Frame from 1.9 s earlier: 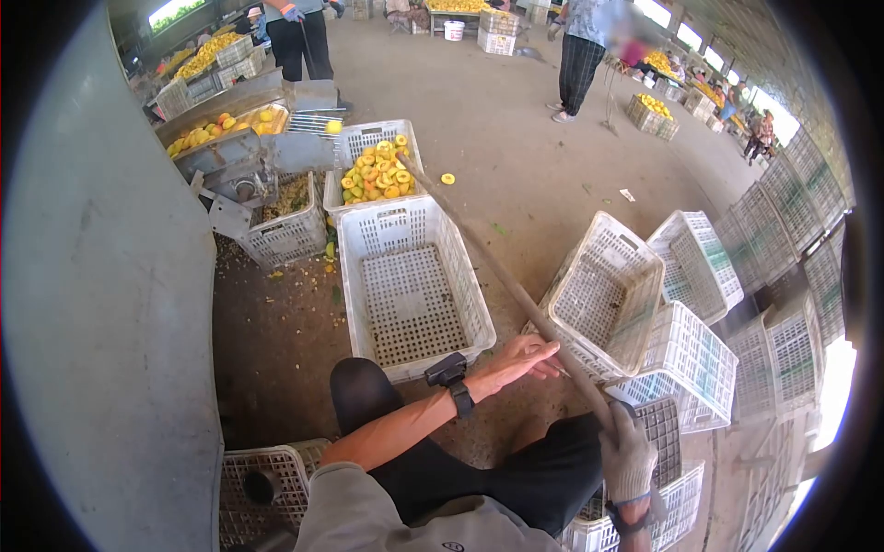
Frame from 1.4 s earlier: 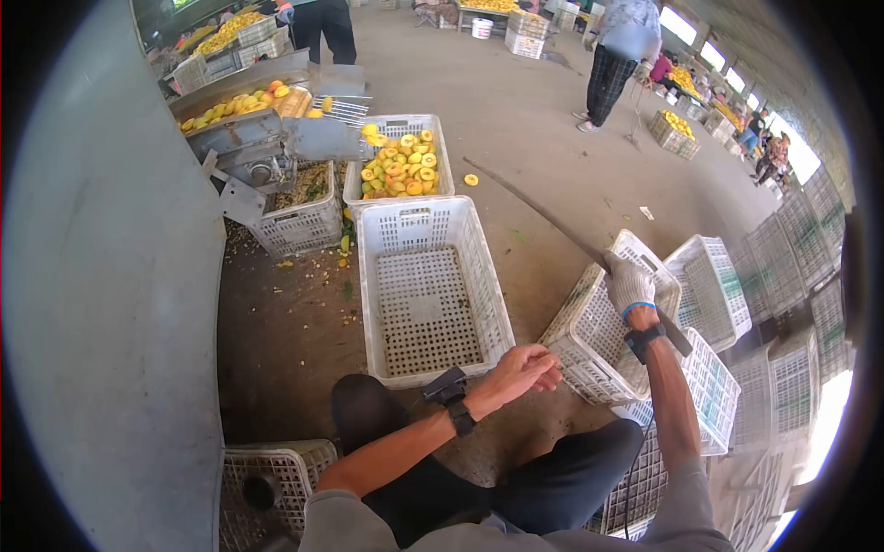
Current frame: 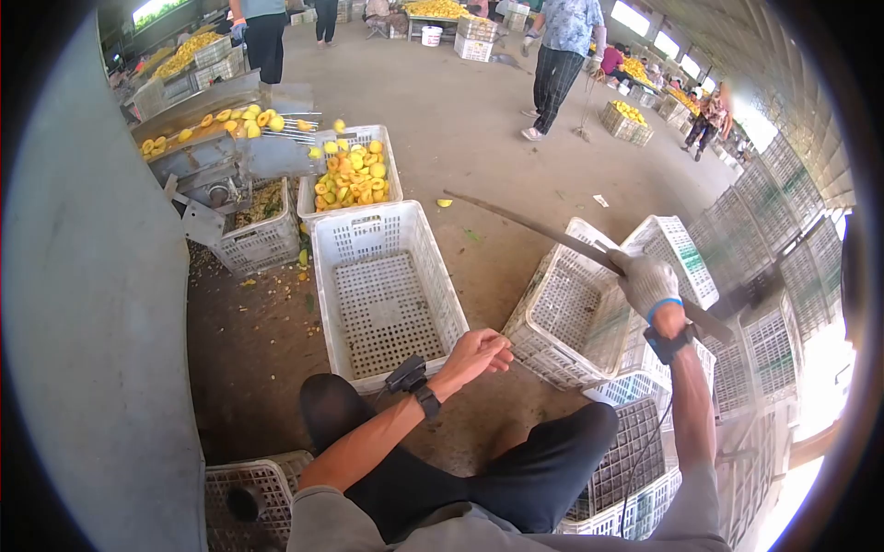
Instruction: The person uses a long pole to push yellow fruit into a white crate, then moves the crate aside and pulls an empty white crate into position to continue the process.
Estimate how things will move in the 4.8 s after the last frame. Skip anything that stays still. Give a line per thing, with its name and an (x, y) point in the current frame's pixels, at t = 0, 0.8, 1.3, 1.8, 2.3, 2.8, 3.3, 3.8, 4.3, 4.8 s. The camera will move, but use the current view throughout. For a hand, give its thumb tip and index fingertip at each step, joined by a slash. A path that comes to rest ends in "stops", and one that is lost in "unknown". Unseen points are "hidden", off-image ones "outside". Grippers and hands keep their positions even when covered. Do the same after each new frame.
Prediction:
long wooden pole: (580, 246) (571, 256) (671, 328) (665, 323) (619, 346) (551, 365) (478, 380) (504, 382) (511, 350) (504, 357)
yellow peach half: (445, 201) (449, 219) (525, 251) (525, 251) (525, 251) hidden hidden hidden hidden hidden
left hand: (505, 338)/(508, 346) (494, 335)/(499, 341) (503, 341)/(505, 349) (505, 342)/(505, 350) (506, 353)/(505, 360) (514, 344)/(525, 367) (500, 392)/(508, 407) (557, 415)/(566, 425) (545, 374)/(556, 384) (541, 384)/(549, 397)
right hand: (628, 278)/(616, 258) (614, 276)/(596, 260) (741, 359)/(726, 330) (731, 354)/(720, 326) (750, 424)/(745, 399) (670, 477)/(669, 452) (559, 496)/(564, 461) (646, 501)/(658, 483) (638, 493)/(648, 473) (622, 503)/(629, 483)

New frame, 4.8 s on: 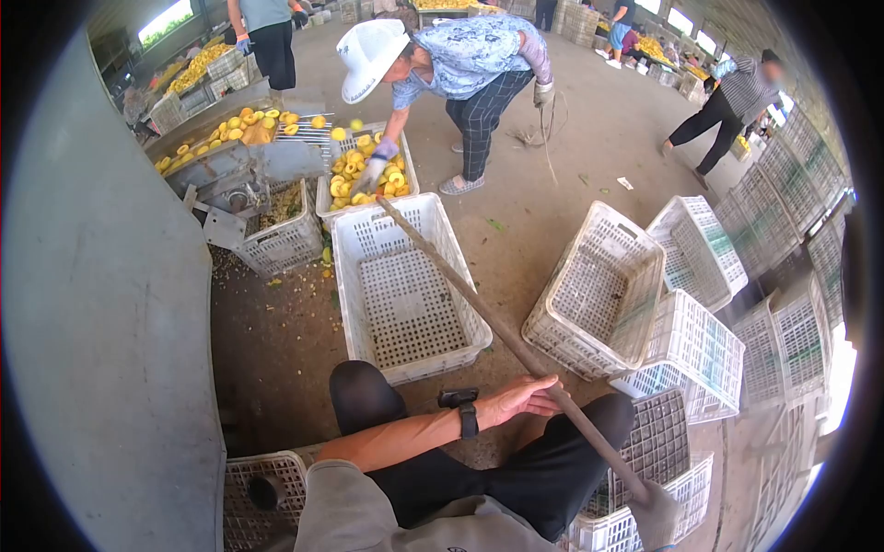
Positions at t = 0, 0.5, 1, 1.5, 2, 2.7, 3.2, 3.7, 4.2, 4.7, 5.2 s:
long wooden pole: (518, 348) (517, 346) (518, 346) (519, 346) (517, 343) (471, 268) (455, 271) (465, 262) (475, 279) (511, 287) (471, 263)
left hand: (554, 376)/(563, 390) (547, 372)/(556, 384) (548, 371)/(555, 385) (547, 368)/(555, 381) (545, 365)/(552, 379) (476, 256)/(483, 267) (469, 265)/(473, 275) (480, 261)/(484, 271) (486, 278)/(493, 293) (538, 301)/(543, 321) (483, 262)/(486, 273)
right hand: (636, 503)/(645, 483) (619, 508)/(631, 485) (620, 508)/(630, 484) (617, 506)/(630, 483) (616, 503)/(628, 479) (536, 393)/(544, 355) (554, 385)/(554, 349) (527, 395)/(536, 355) (551, 405)/(557, 367) (599, 427)/(606, 394) (540, 389)/(542, 351)

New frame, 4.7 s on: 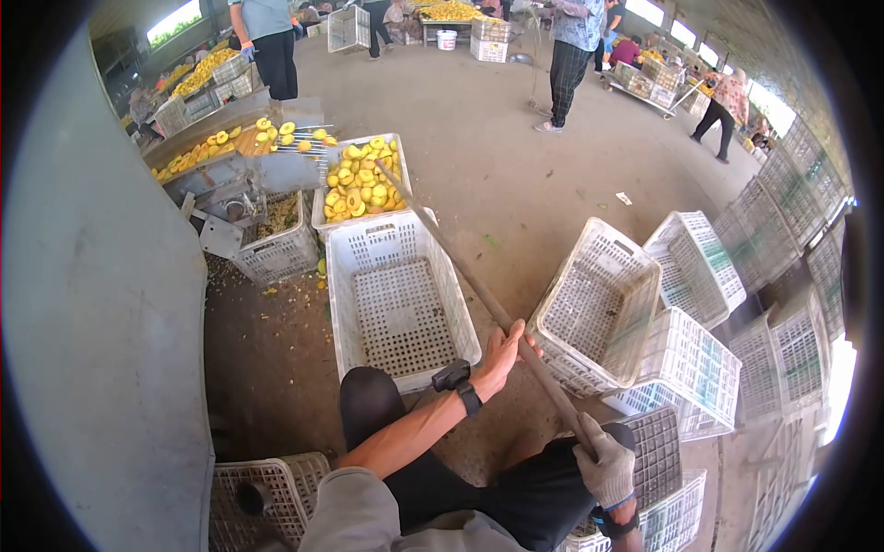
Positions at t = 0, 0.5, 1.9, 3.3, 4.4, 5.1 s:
long wooden pole: (495, 306) (456, 281) (474, 296) (495, 332) (474, 419) (455, 354)
white plastic crate: (399, 298) (399, 298) (399, 298) (399, 298) (399, 298) (385, 266)
white crate full of yellow fruit: (362, 181) (362, 181) (362, 181) (362, 181) (362, 181) (356, 162)
left hand: (523, 320)/(528, 340) (470, 279)/(473, 290) (491, 291)/(494, 302) (521, 329)/(523, 334) (484, 411)/(491, 424) (462, 342)/(471, 358)
right hand: (580, 448)/(588, 416) (522, 408)/(524, 371) (566, 416)/(566, 377) (612, 459)/(616, 418) outside/(558, 530) (529, 478)/(536, 451)

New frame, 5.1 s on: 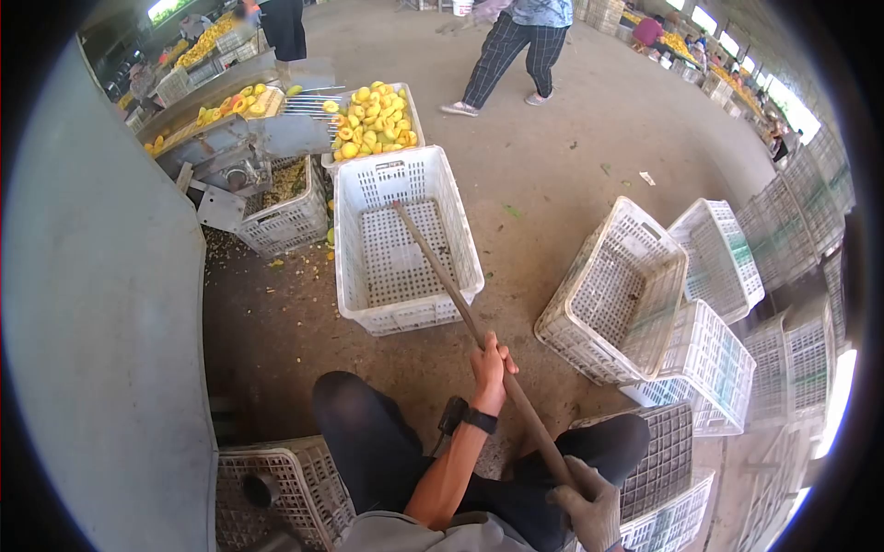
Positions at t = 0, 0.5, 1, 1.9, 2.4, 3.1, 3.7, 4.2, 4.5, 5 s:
long wooden pole: (486, 348) (466, 251) (474, 229) (570, 383) (702, 402) (713, 364) (677, 367) (667, 355) (669, 358) (667, 382)
white plastic crate: (405, 240) (392, 182) (402, 169) (396, 159) stops
dirty off-white plastic crate: (612, 293) (612, 293) (612, 293) (612, 293) (612, 293) (609, 300) (505, 316) (448, 305) (428, 294) (435, 298)
white crate full of yellow fruit: (374, 123) (360, 91) (396, 68) (453, 78) stops
left hand: (491, 330)/(500, 348) (470, 245)/(483, 254) (466, 230)/(461, 240) (521, 300)/(484, 267) (610, 348)/(600, 310) (584, 368)/(588, 350) (493, 425)/(493, 415) (446, 407)/(437, 397) (433, 389)/(421, 379) (464, 378)/(446, 362)
right hand: (563, 492)/(571, 460) (518, 329)/(523, 298) (500, 279)/(497, 261) (642, 515)/(647, 479) (673, 528)/(682, 499) (679, 486)/(683, 464) (659, 487)/(661, 455) (646, 482)/(650, 451) stops

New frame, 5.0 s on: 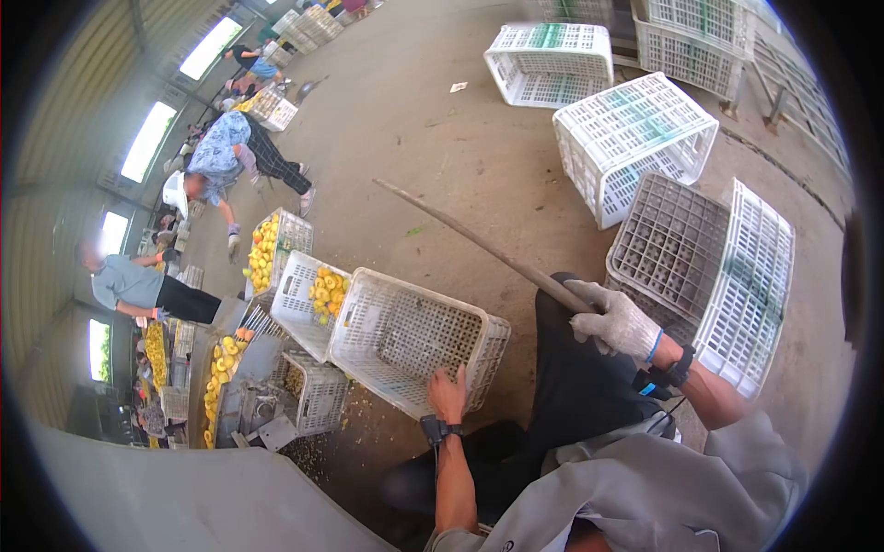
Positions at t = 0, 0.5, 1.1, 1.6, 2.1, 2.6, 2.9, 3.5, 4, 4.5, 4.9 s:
long wooden pole: (500, 254) (481, 252) (458, 287) (539, 335) (486, 377) (478, 362) (476, 357) (395, 357) (319, 328) (316, 317) (365, 296)
dirty off-white plastic crate: (417, 344) (404, 341) (404, 341) (404, 341) (404, 341) (404, 341) (395, 339) (360, 330) (322, 301) stops
left hand: (463, 370)/(446, 374) (432, 361)/(422, 359) (450, 342)/(435, 344) (482, 338)/(471, 342) (497, 360)/(488, 362) (485, 351)/(476, 353) (474, 350)/(463, 346) (483, 364)/(473, 364) (483, 367)/(473, 364) (487, 360)/(477, 359) (480, 347)/(470, 349)
right hand: (582, 322)/(573, 288) (583, 323)/(573, 285) (668, 348)/(653, 303) (758, 376)/(744, 334) (633, 434)/(620, 397) (623, 394)/(610, 360) (620, 394)/(613, 361) (492, 369)/(474, 349) (358, 325)/(356, 320) (357, 306)/(350, 295) (459, 283)/(440, 257)

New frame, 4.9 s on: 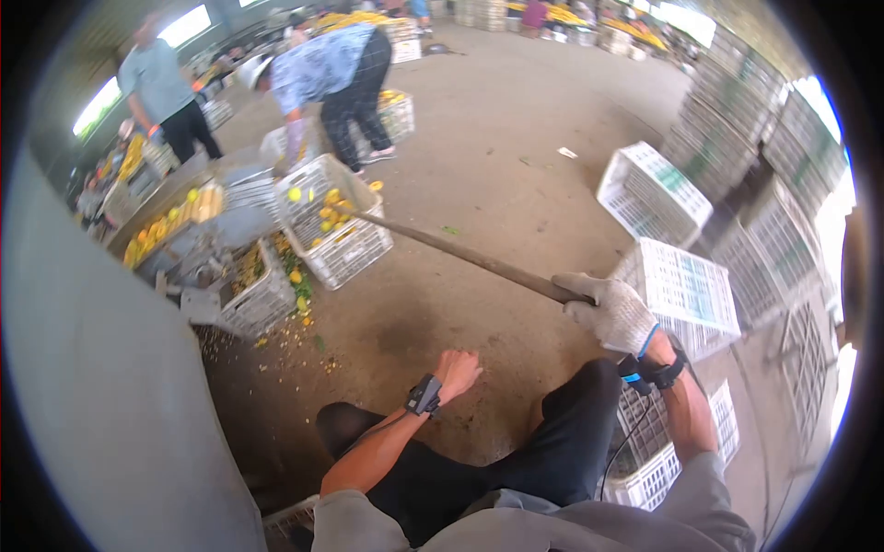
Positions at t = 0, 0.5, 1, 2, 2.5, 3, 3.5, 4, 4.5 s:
long wooden pole: (472, 257) (642, 349) (701, 334) (617, 288) (590, 282) (614, 268) (547, 276) (458, 245) (442, 237)
white crate with green stripe: (677, 295) (677, 295) (677, 295) (611, 289) (497, 311) (421, 296) (404, 315) (396, 316) (396, 319)
left hand: (479, 371)/(467, 367) (508, 371)/(502, 361) (595, 357)/(591, 344) (557, 307)/(552, 276) (430, 369)/(416, 348) (378, 351)/(382, 353) (396, 398)/(397, 393) (437, 392)/(410, 374) (449, 396)/(437, 395)
right hand: (577, 311)/(568, 279) (710, 440)/(711, 412) (732, 418)/(737, 394) (702, 379)/(695, 364) (694, 414)/(684, 388) (698, 424)/(697, 388) (620, 349)/(612, 326) (517, 289)/(514, 271) (490, 282)/(490, 267)

